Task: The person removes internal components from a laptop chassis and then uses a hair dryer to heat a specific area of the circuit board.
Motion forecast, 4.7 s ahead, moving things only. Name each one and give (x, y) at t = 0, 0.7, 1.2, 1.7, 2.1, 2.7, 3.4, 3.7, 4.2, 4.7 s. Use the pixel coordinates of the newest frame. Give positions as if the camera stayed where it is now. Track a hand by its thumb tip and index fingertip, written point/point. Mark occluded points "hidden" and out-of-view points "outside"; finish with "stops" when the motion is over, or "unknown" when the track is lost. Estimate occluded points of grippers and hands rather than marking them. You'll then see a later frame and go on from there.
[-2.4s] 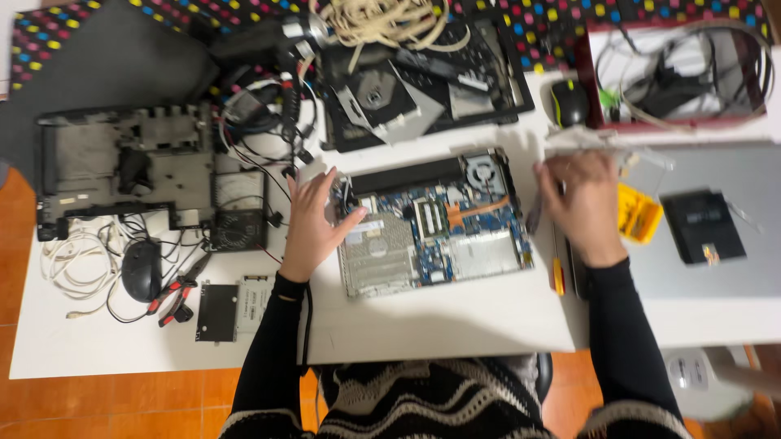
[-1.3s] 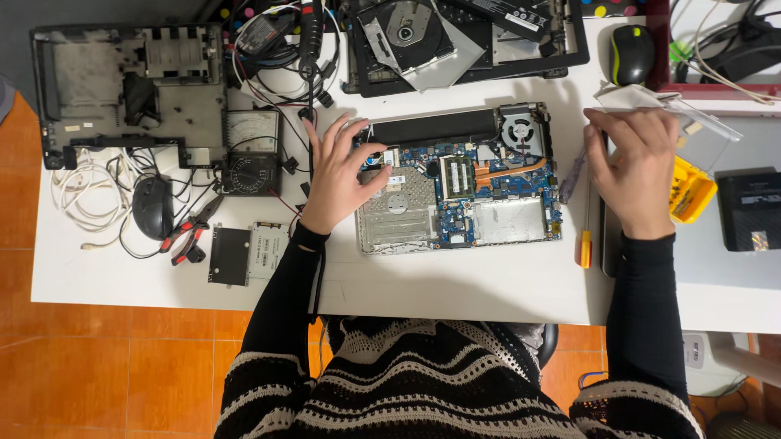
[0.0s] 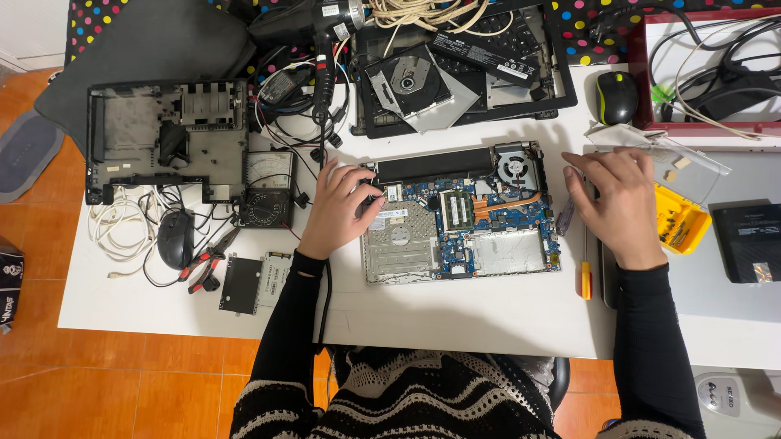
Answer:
left hand: (381, 202)/(374, 197) (390, 210)/(383, 185) (389, 207)/(382, 189) (381, 196)/(373, 170) (386, 205)/(382, 190) (380, 207)/(373, 189) (389, 212)/(380, 192) (397, 205)/(384, 190) stops
right hand: (568, 171)/(569, 161) (565, 175)/(562, 161) (563, 177)/(560, 164) (565, 177)/(563, 168) (565, 177)/(565, 170) (570, 182)/(567, 175) (578, 180)/(575, 172) (616, 169)/(613, 162) (598, 181)/(603, 178) (581, 202)/(584, 197)

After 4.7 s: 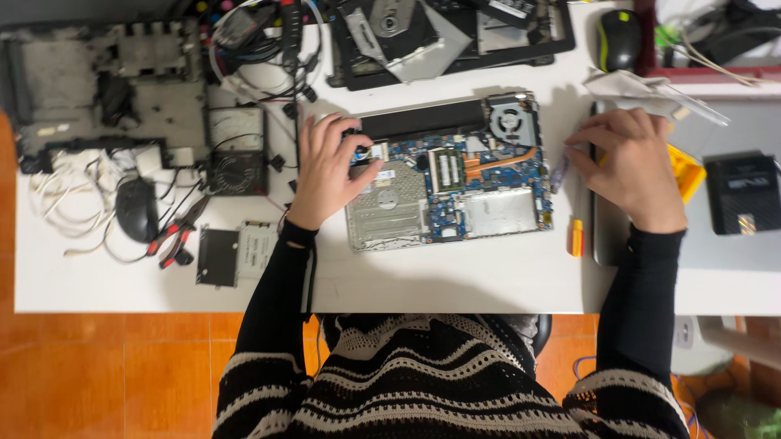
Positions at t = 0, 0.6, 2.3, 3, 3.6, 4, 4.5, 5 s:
black hair dryer: (290, 24) (290, 24) hidden hidden (409, 89) (392, 103) (383, 127) (379, 127)
left hand: (378, 162)/(364, 147) (379, 168)/(362, 152) (258, 125)/(266, 101) (271, 128)/(286, 102) (322, 141)/(320, 100) (310, 135)/(326, 97) (295, 121)/(324, 88) (293, 119)/(329, 92)

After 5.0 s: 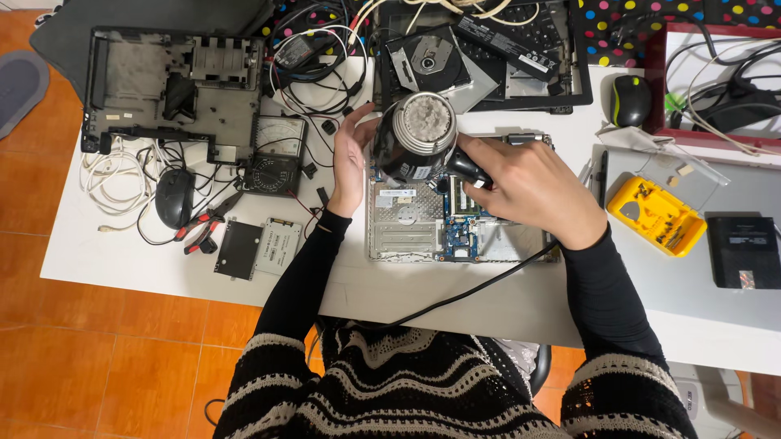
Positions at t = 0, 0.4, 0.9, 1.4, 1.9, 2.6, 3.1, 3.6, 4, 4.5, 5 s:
black hair dryer: (415, 141) (428, 133) (415, 136) (419, 112) (504, 79) (551, 55) (516, 60) (487, 75) (475, 78) (580, 59) (673, 103)
left hand: (339, 125)/(372, 107) (362, 149)/(385, 113) (425, 189)/(401, 138) (425, 174)/(402, 149) (346, 123)/(367, 105) (375, 129)/(379, 111) (365, 128)/(381, 116) (355, 122)/(383, 112) stops
right hand: (474, 186)/(465, 136) (484, 186)/(475, 137) (469, 186)/(462, 133) (409, 205)/(436, 156) (437, 118)/(444, 91) (486, 96)/(496, 84) (463, 105)/(471, 92) (438, 122)/(443, 108) (429, 126)/(434, 113) (513, 93)/(521, 85) (591, 118)/(604, 104)

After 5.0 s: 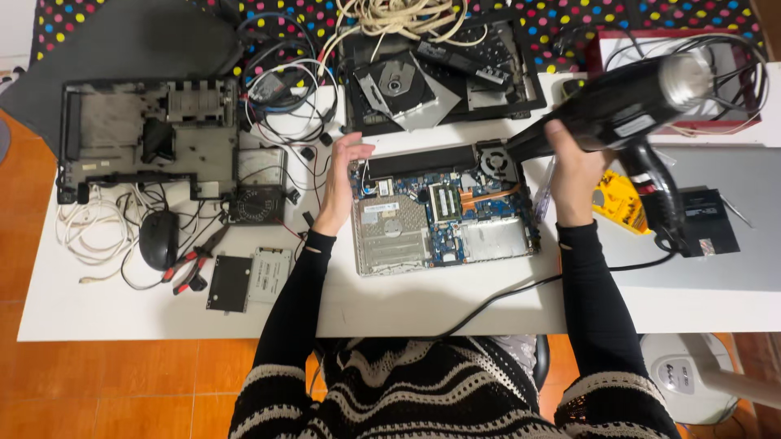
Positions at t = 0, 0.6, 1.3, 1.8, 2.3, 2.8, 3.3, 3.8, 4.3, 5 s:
black hair dryer: (620, 107) (634, 130) (596, 139) (558, 149) (527, 173) (523, 179) (530, 180) (527, 172) (528, 177) (524, 183)
right hand: (553, 126)/(562, 113) (566, 141)/(580, 127) (528, 162)/(540, 146) (497, 177)/(507, 158) (476, 207)/(489, 168) (471, 214)/(483, 176) (474, 213)/(486, 174) (474, 209)/(483, 175) (475, 209)/(485, 175) (472, 214)/(486, 176)

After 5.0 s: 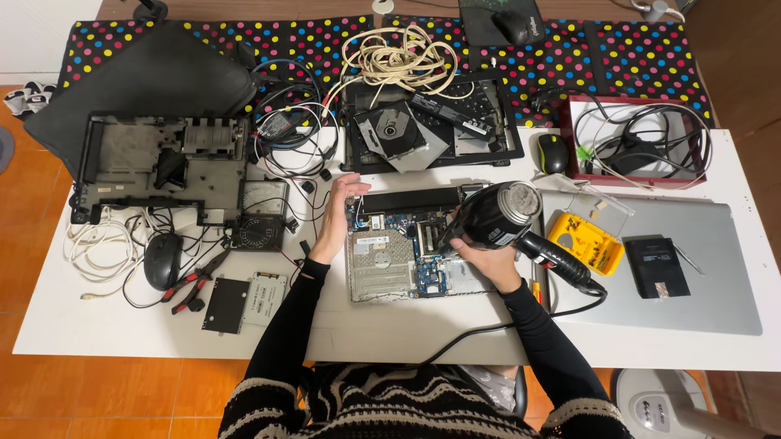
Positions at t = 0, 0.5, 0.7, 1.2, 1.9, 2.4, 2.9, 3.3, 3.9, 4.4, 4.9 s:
black hair dryer: (495, 217) (493, 218) (492, 218) (537, 250) (611, 286) (577, 263) (560, 245) (549, 253) (451, 265) (421, 260) (514, 233)
right hand: (452, 242)/(464, 210) (452, 243)/(461, 212) (449, 245)/(458, 214) (483, 262)/(499, 235) (549, 275)/(579, 254) (523, 260)/(554, 239) (508, 247)/(548, 220) (493, 262)/(524, 234) (406, 287)/(422, 247) (377, 284)/(392, 246) (464, 249)/(478, 221)

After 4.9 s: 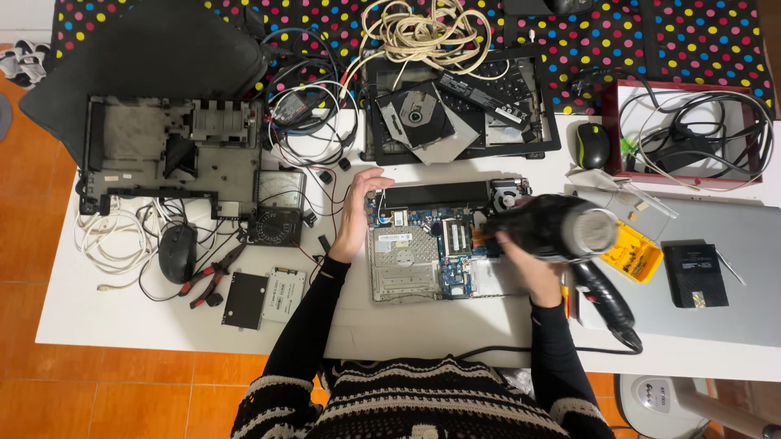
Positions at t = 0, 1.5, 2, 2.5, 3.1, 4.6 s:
black hair dryer: (554, 229) (594, 225) (593, 220) (593, 222) (591, 226) (618, 226)
left hand: (357, 178)/(382, 173) (362, 180)/(386, 174) (363, 178)/(385, 172) (364, 178)/(386, 173) (366, 178)/(387, 175) (373, 173)/(391, 169)
right hand: (497, 242)/(515, 213) (534, 222)/(559, 203) (534, 220)/(552, 207) (532, 221)/(548, 212) (532, 222)/(546, 215) (553, 213)/(587, 200)

